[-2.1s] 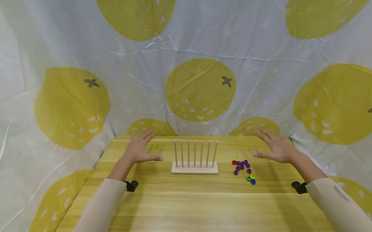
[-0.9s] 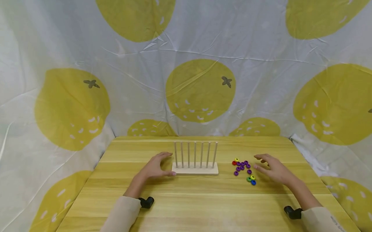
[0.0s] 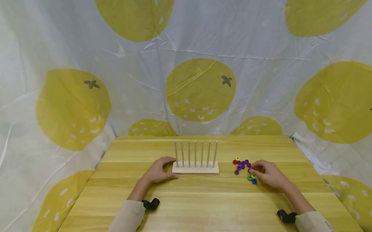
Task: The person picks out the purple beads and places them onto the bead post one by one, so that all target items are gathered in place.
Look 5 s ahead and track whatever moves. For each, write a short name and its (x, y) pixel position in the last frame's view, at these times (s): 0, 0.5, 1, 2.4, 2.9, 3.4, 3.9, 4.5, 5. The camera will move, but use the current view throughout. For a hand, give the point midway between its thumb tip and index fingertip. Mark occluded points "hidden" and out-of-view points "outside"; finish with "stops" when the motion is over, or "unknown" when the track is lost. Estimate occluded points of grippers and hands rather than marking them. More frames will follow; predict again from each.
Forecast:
purple bead: (250, 171) (250, 171) (250, 171) (248, 155) (238, 145) (223, 138) (207, 134) (189, 137) (182, 137)
right hand: (247, 170) (246, 171) (246, 172) (244, 157) (234, 147) (219, 140) (203, 136) (184, 139) (177, 140)

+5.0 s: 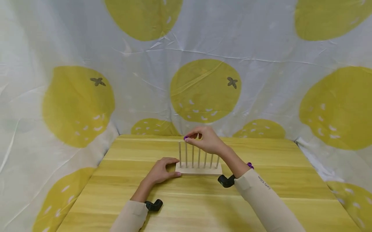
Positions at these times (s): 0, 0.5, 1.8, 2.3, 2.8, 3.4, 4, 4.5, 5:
purple bead: (186, 138) (182, 138) (179, 145) (181, 167) stops
right hand: (181, 140) (177, 141) (175, 144) (179, 141) (199, 138) (224, 143) (241, 157) (248, 162) (249, 166)

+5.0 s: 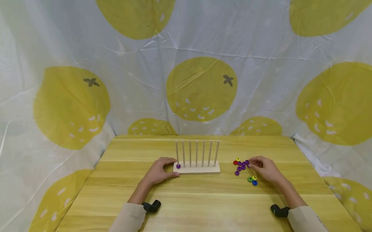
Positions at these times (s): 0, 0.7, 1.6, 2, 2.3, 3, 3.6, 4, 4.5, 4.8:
purple bead: (249, 166) (249, 165) (246, 156) (240, 147) (233, 140) (212, 135) (195, 136) (184, 137) (178, 139) (177, 139)
right hand: (246, 164) (246, 167) (244, 159) (237, 149) (230, 143) (209, 138) (190, 138) (179, 140) (173, 142) (173, 142)

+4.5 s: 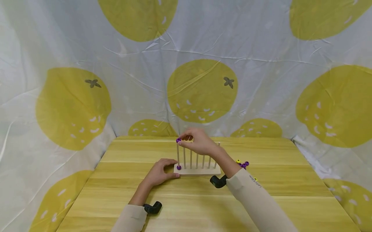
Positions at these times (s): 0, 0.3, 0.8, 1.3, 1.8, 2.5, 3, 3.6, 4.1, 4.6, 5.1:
purple bead: (178, 140) (178, 141) (177, 143) (179, 166) stops
right hand: (174, 143) (174, 144) (173, 145) (174, 145) (180, 142) (215, 138) (234, 148) (243, 158) (245, 163) stops

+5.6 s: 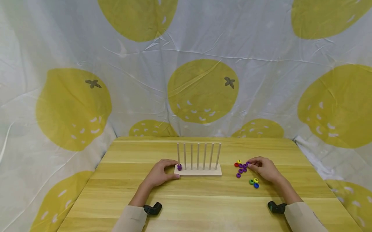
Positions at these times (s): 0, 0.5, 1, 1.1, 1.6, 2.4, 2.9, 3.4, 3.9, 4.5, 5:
purple bead: (248, 164) (249, 161) (246, 155) (245, 153) (236, 147) (213, 138) (198, 138) (185, 138) (179, 140) (178, 142) (179, 164)
right hand: (245, 165) (246, 162) (243, 157) (242, 155) (233, 149) (210, 141) (194, 140) (181, 140) (175, 143) stops

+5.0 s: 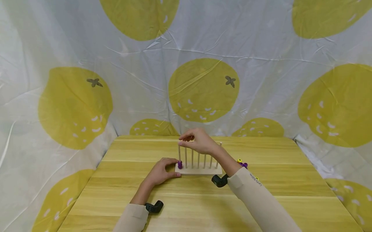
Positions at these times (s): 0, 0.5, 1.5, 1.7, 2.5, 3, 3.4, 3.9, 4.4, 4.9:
right hand: (175, 143) (180, 141) (216, 141) (222, 143) (239, 154) (242, 160) (243, 162) (243, 165) stops

